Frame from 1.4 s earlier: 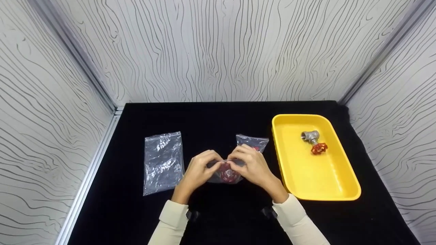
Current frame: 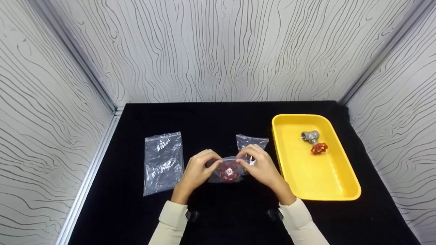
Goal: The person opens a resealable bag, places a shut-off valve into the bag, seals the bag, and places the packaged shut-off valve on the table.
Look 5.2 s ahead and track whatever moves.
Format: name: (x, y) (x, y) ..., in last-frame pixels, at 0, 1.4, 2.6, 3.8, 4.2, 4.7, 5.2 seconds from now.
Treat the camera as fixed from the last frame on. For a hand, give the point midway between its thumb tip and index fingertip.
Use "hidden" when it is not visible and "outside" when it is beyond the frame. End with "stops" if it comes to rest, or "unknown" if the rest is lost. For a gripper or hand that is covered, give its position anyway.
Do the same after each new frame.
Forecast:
clear zip bag containing a red-handled valve: (228, 170) (228, 169) (228, 167) (227, 164) (226, 161) (219, 156) (218, 155)
left hand: (227, 167) (227, 167) (226, 162) (228, 176) (227, 175) (222, 167) (220, 163)
right hand: (242, 165) (250, 165) (236, 177) (238, 176) (237, 175) (234, 170) (232, 168)

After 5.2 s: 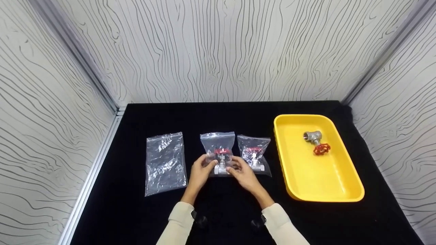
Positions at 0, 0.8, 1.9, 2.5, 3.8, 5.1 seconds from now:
left hand: (221, 164) (220, 165) (217, 164) (205, 162) (162, 167) (155, 172)
right hand: (234, 169) (232, 169) (233, 170) (233, 167) (197, 173) (193, 174)

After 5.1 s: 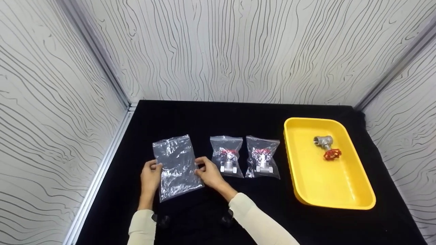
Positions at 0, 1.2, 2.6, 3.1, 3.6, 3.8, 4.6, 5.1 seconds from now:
empty clear zip bag: (177, 167) (189, 159) (218, 156) (230, 161) (238, 166) (241, 165) (240, 172) (235, 178)
left hand: (164, 168) (176, 164) (205, 160) (217, 161) (225, 164) (227, 164) (240, 162) (244, 161)
right hand: (201, 172) (213, 163) (242, 161) (255, 160) (263, 159) (265, 163) (260, 176) (255, 185)

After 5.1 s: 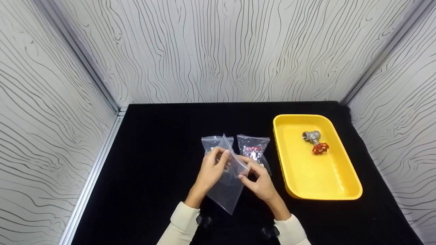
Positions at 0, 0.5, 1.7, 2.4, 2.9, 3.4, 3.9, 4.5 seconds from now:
empty clear zip bag: (226, 176) (225, 178) (218, 174) (217, 168) (220, 166) (221, 166) (219, 167) (219, 170)
left hand: (234, 159) (234, 163) (239, 173) (232, 174) (221, 172) (218, 170) (229, 165) (230, 174)
right hand: (247, 182) (246, 179) (241, 172) (243, 173) (248, 174) (249, 175) stops

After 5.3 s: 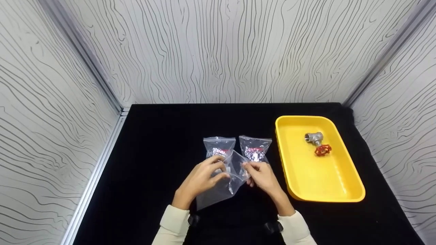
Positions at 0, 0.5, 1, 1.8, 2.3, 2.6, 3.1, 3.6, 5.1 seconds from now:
right hand: (250, 175) (250, 176) (251, 174) (264, 155) (273, 147) (278, 142) (286, 138) (295, 135) (314, 134)

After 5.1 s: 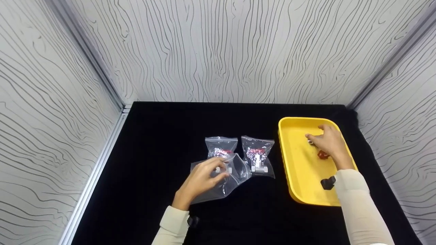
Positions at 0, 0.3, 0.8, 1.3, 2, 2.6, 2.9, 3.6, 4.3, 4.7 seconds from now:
right hand: (317, 136) (320, 138) (321, 140) (322, 144) (322, 148) (321, 151) (321, 152) (321, 153) (319, 151) (319, 149)

